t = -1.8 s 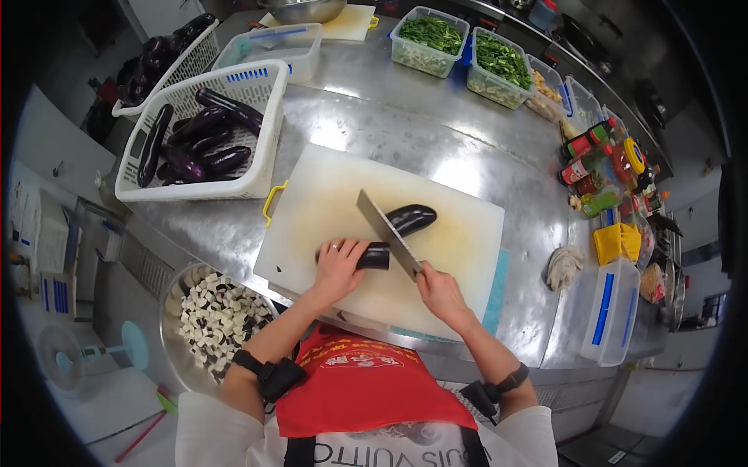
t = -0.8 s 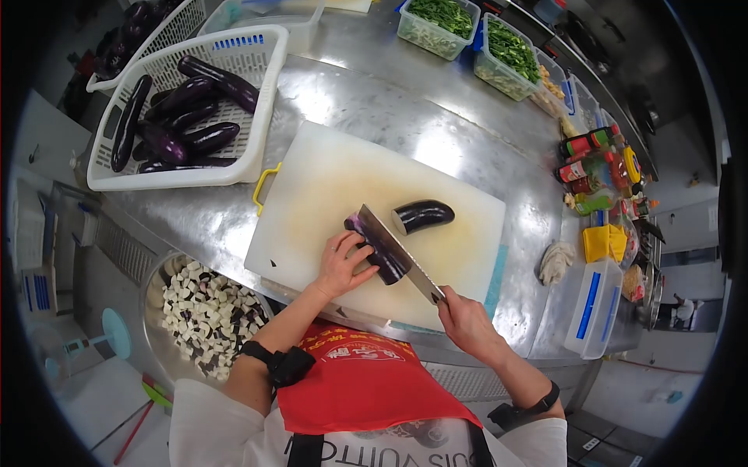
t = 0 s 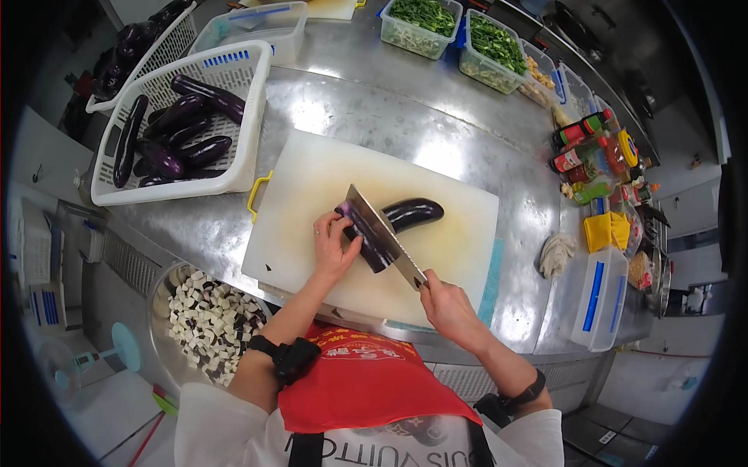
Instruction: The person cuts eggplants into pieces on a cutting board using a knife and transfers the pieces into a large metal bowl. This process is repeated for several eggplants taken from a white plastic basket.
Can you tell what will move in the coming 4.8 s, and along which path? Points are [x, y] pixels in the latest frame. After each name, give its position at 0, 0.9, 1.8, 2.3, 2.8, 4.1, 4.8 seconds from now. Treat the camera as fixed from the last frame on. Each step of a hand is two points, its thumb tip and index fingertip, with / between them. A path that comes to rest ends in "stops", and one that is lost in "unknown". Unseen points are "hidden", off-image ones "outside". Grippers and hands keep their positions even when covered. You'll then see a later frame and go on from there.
steel cleaver with wooden handle: [386, 236] [365, 212] [409, 238] [388, 245] [370, 233] [447, 232] [417, 250]
purple eggplant section: [366, 237] [366, 237] [374, 247] [370, 245] [367, 245] [370, 256] [346, 258]
left hand: [360, 238]/[349, 222] [360, 239]/[351, 223] [368, 249]/[363, 230] [364, 257]/[359, 245] [365, 258]/[361, 245] [368, 245]/[372, 230] [338, 271]/[336, 246]
right hand: [424, 289]/[428, 285] [400, 258]/[404, 253] [436, 286]/[440, 282] [433, 290]/[436, 284] [406, 276]/[412, 269] [459, 287]/[460, 280] [432, 294]/[431, 281]

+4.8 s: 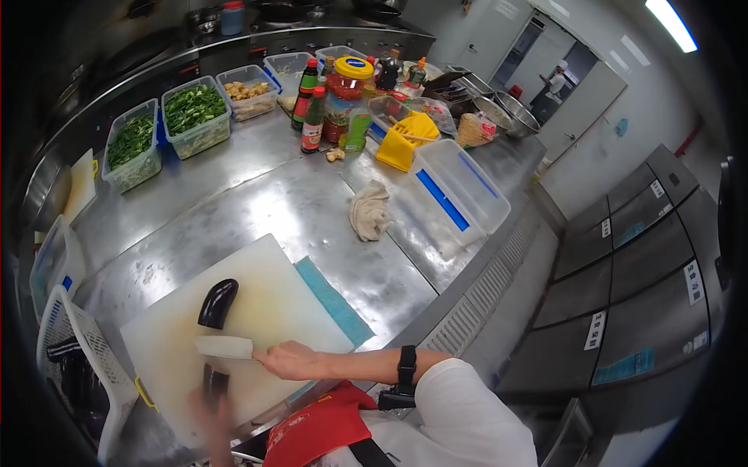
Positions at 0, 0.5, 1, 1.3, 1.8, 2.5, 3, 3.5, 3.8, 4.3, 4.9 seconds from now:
steel cleaver with wooden handle: [229, 348] [207, 352] [203, 368] [194, 365] [195, 375] [201, 386] [202, 394] [201, 395] [208, 331] [256, 315] [217, 386]
purple eggplant section: [215, 386] [210, 371] [209, 377] [208, 377] [211, 387] [215, 397] [217, 404] [221, 409] [204, 378] hidden hidden
long rectangular eggplant slice: [202, 349] [202, 349] [202, 349] [202, 349] [202, 349] [202, 349] [202, 349] [202, 349] [202, 349] [219, 343] [158, 401]
left hand: [221, 399]/[200, 386] [221, 382]/[202, 372] [223, 391]/[212, 386] [223, 391]/[211, 387] [228, 409]/[214, 403] [232, 414]/[218, 408] [232, 415]/[218, 412] [231, 413]/[216, 412] [214, 375]/[198, 370] [217, 348]/[213, 335] [167, 404]/[152, 395]
right hand: [272, 364]/[264, 355] [253, 360]/[244, 353] [248, 371]/[239, 364] [238, 371]/[230, 364] [239, 381]/[231, 374] [245, 388]/[237, 381] [244, 393]/[240, 388] [243, 394]/[235, 387] [257, 353]/[253, 345] [302, 347]/[302, 342] [261, 384]/[254, 377]

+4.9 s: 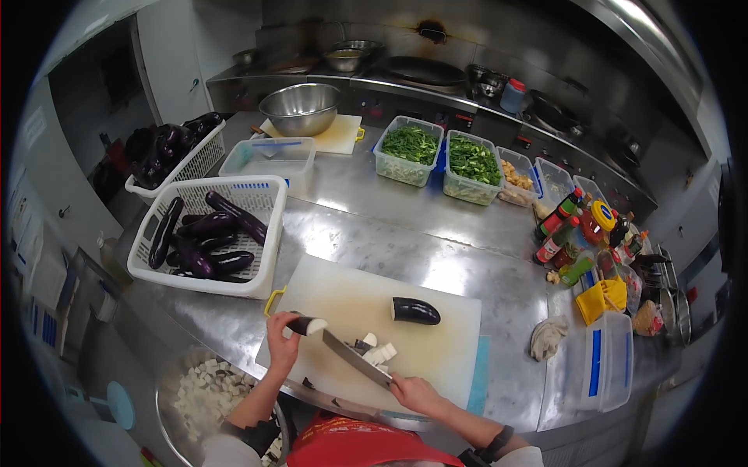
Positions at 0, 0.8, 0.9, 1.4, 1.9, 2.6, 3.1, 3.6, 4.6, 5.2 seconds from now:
steel cleaver with wooden handle: [356, 360] [373, 352] [369, 356] [359, 355] [380, 349] [363, 372] [415, 346] [375, 348] [346, 350] [347, 349]
long rectangular eggplant slice: [304, 326] [362, 365] [361, 366] [360, 367] [357, 366] [367, 361] [361, 375] [356, 361] [340, 364] [344, 362]
left hand: [301, 331]/[299, 317] [359, 376]/[354, 367] [359, 376]/[353, 366] [358, 376]/[353, 367] [338, 356]/[337, 340] [380, 319]/[370, 329] [356, 385]/[357, 367] [357, 375]/[344, 360] [328, 390]/[331, 381] [334, 388]/[335, 378]
right hand: [393, 387]/[391, 379] [407, 386]/[405, 378] [406, 390]/[404, 381] [392, 387]/[392, 381] [412, 387]/[410, 376] [404, 401]/[399, 388] [434, 388]/[435, 383] [406, 381]/[404, 371] [376, 383]/[374, 374] [381, 384]/[380, 376]

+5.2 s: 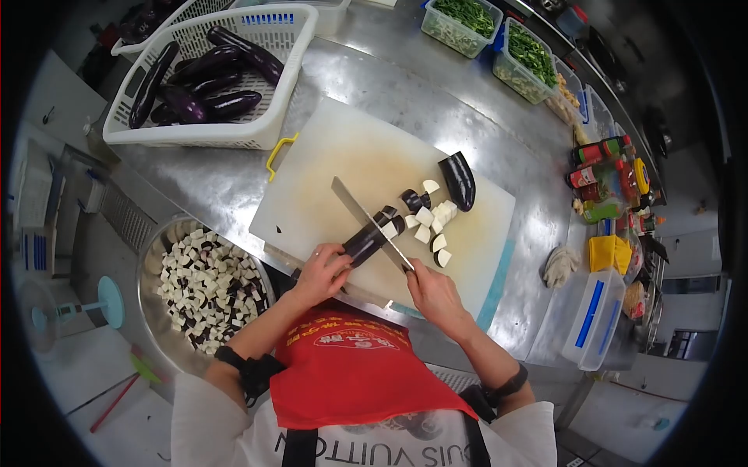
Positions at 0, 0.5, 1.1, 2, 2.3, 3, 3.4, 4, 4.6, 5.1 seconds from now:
steel cleaver with wooden handle: [373, 223] [358, 239] [413, 248] [433, 261] [401, 252] [237, 275] [388, 235] [461, 229] [320, 256] [361, 222]
bunch of diced eggplant: [428, 218] [428, 218] [428, 218] [415, 221] [393, 213] [204, 283] hidden hidden hidden hidden
few leftover eggplant chunks: hidden hidden hidden hidden [421, 178] [421, 178] [421, 178] [435, 191] [287, 236] hidden
left hand: [346, 272]/[350, 259] [347, 271]/[344, 260] [394, 256]/[411, 235] [404, 276]/[416, 224] [407, 249]/[406, 214] [194, 293]/[191, 292] [275, 228]/[267, 213] [440, 210]/[441, 174] [303, 237]/[287, 223] [161, 245]/[170, 248]
right hand: [410, 276]/[410, 265] [398, 290]/[399, 278] [440, 288]/[441, 266] [442, 295]/[440, 298] [410, 282]/[407, 282] [266, 302]/[267, 295] [409, 286]/[405, 285] [467, 270]/[466, 269] [354, 293]/[348, 291] [394, 278]/[389, 264]

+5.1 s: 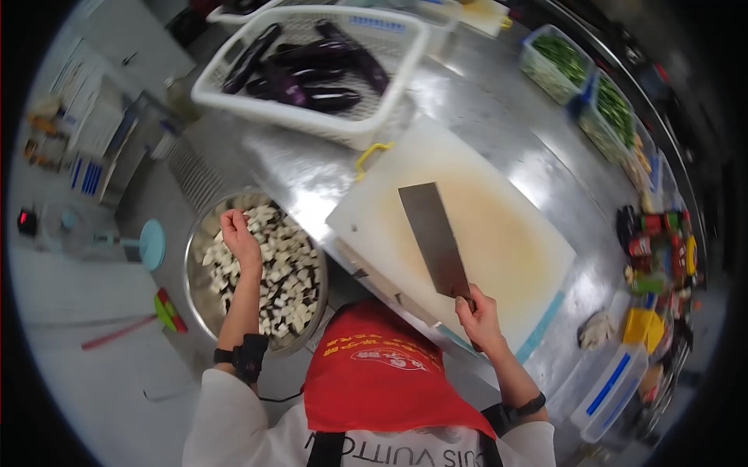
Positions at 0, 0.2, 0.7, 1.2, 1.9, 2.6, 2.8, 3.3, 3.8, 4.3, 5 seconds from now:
steel cleaver with wooden handle: [435, 242] [484, 269] [507, 293] [507, 293] [501, 286] [506, 288] [511, 279] [472, 251] [475, 261] [468, 260] [479, 256]
eggplant half with rounded tip: [626, 224] [626, 224] [626, 224] [625, 216] [470, 265] [445, 251] [448, 248] [448, 246] [448, 247] [455, 246] [455, 250]
left hand: [234, 211]/[242, 216] [382, 166]/[384, 177] [455, 219]/[453, 216] [424, 275]/[424, 269] [455, 272]/[483, 252] [434, 271]/[444, 253] [440, 266]/[447, 248] [444, 265]/[443, 248] [442, 263]/[442, 246] [449, 257]/[451, 240] [448, 264]/[454, 250]
right hand: [453, 302]/[452, 287] [503, 324]/[514, 302] [602, 280]/[614, 269] [620, 229]/[637, 214] [531, 320]/[541, 300] [517, 340]/[528, 321] [519, 333]/[528, 316] [499, 297]/[501, 281] [506, 310]/[506, 293] [490, 302]/[492, 292] [503, 307]/[506, 296]

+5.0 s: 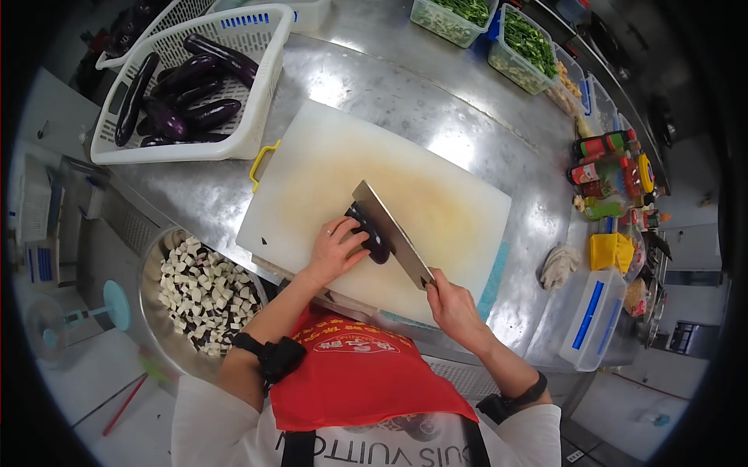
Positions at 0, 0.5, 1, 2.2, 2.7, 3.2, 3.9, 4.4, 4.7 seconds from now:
steel cleaver with wooden handle: [395, 235] [378, 228] [430, 218] [377, 223] [359, 229] [344, 231] [369, 212] [467, 213] [407, 217]
eggplant half with rounded tip: [369, 235] [368, 234] [369, 236] [353, 239] [346, 245] [341, 249] [346, 243] hidden hidden
tapered eggplant slice: hidden [398, 229] [398, 229] [398, 229] [398, 229] [398, 229] [398, 229] [416, 236] [354, 180]
left hand: [365, 252]/[365, 237] [365, 253]/[364, 237] [361, 250]/[369, 221] [344, 264]/[343, 249] [337, 270]/[334, 257] [337, 271]/[331, 258] [350, 257]/[341, 242] [401, 226]/[414, 211] [336, 180]/[330, 161]
right hand: [429, 287]/[430, 274] [405, 278]/[413, 275] [452, 281]/[455, 276] [408, 277]/[410, 266] [393, 281]/[394, 269] [380, 278]/[381, 268] [405, 273]/[407, 266] [475, 282]/[479, 276] [435, 285]/[437, 277]

